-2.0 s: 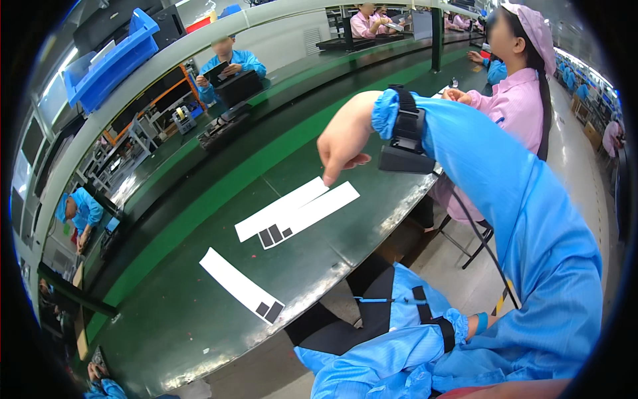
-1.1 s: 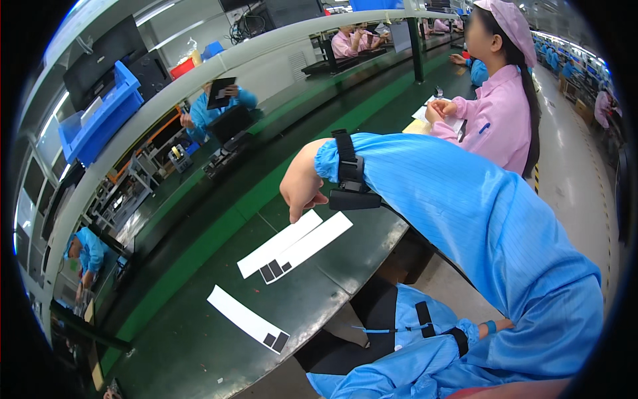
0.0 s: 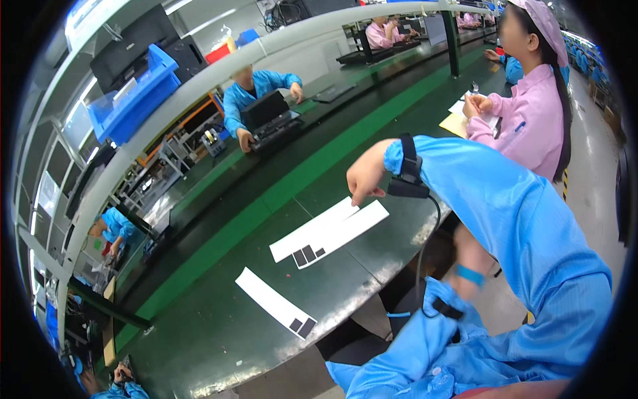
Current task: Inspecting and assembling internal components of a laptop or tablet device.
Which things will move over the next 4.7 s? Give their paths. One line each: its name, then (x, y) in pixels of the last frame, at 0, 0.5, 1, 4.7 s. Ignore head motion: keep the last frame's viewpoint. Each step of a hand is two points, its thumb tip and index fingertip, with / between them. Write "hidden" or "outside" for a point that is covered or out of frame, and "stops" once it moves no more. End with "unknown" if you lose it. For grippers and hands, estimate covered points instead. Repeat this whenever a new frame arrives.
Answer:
left hand: (462, 207)/(472, 201) (445, 228)/(438, 214) (383, 214)/(377, 199) unknown
right hand: (355, 203)/(378, 194) (351, 201)/(375, 191) (421, 230)/(446, 228) (419, 335)/(408, 336)

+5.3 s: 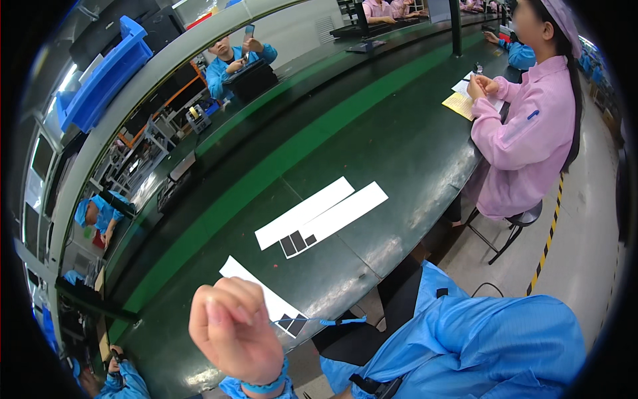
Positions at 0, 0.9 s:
left hand: (204, 300)/(241, 318) (156, 334)/(191, 357)

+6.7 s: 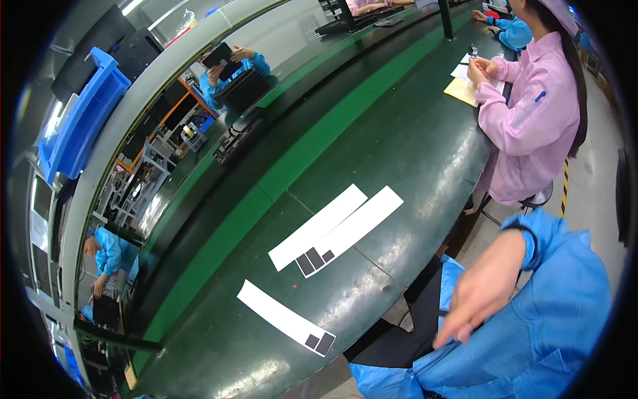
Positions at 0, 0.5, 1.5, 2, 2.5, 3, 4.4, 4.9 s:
black tweezers: (445, 313) (395, 257) (320, 175) (328, 182) (328, 195) (328, 202) hidden hidden
right hand: (462, 335)/(437, 341) (269, 102)/(279, 108) (310, 178)/(309, 195) (319, 188)/(317, 199) (322, 204)/(327, 206) (325, 211)/(327, 211) (302, 202)/(306, 198) (295, 189)/(297, 188)

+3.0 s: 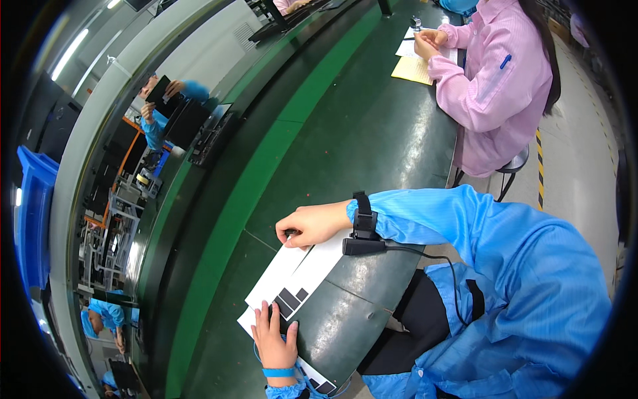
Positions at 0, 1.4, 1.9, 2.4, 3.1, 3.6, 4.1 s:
black tweezers: (290, 233) hidden hidden (225, 217) (282, 351) outside (304, 349)
left hand: (296, 325)/(275, 305) (361, 280)/(359, 301) (420, 297)/(412, 316) (408, 287)/(418, 279) (184, 376)/(207, 381) (197, 357)/(221, 361) (272, 334)/(274, 325)
right hand: (290, 244)/(292, 242) (262, 241)/(266, 234) (250, 230)/(253, 228) (229, 200)/(232, 211) outside outside (288, 373)/(306, 376)

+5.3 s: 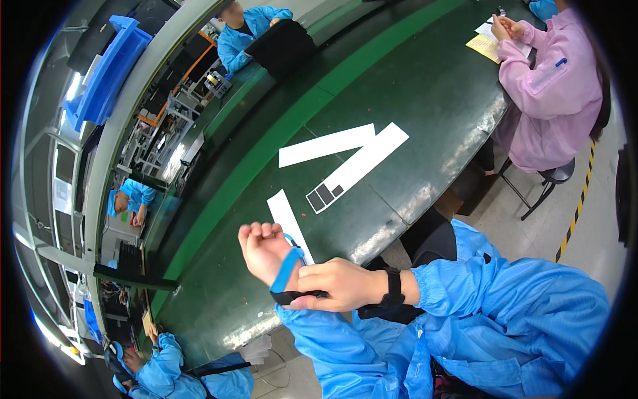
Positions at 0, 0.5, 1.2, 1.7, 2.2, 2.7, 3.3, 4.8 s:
black tweezers: (317, 294) (329, 304) (334, 335) (342, 308) (350, 277) (357, 245) (398, 110) (372, 99)
left hand: (251, 230)/(249, 226) (260, 215)/(254, 214) (218, 213)/(218, 206) (318, 201)/(330, 199) (278, 208)/(285, 212) (277, 226)/(278, 217) (309, 262)/(292, 244) (293, 205)/(280, 192)
right hand: (299, 302)/(303, 291) (315, 307)/(318, 291) (324, 337)/(338, 335) (333, 287)/(312, 282) (329, 279)/(320, 280) (345, 251)/(344, 255) (390, 86)/(391, 120) (356, 101)/(358, 112)

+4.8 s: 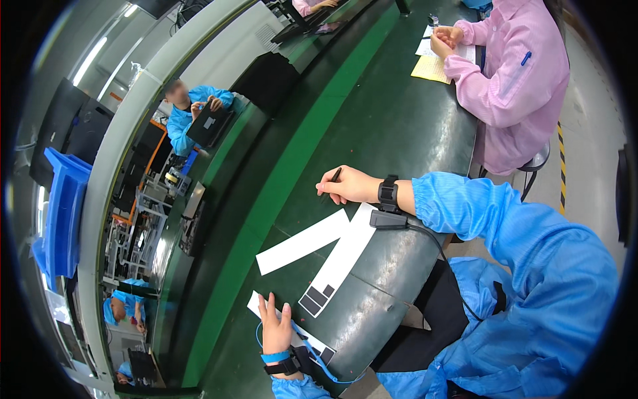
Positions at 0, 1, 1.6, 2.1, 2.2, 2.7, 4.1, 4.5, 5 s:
black tweezers: (334, 178) (334, 175) (335, 176) hidden hidden hidden (348, 191) (349, 189) (347, 200)
left hand: (287, 307)/(270, 295) outside/(350, 394) (242, 369)/(247, 369) (246, 376)/(266, 383) (248, 391)/(272, 398) (346, 393)/outside (325, 352)/(302, 343) stops
right hand: (318, 185)/(322, 196) (319, 187)/(324, 196) (319, 186)/(323, 196) (348, 314)/(335, 304) (362, 376)/(344, 364) (366, 395)/(364, 395) (342, 204)/(337, 200) (341, 202)/(336, 199) (372, 234)/(348, 211)

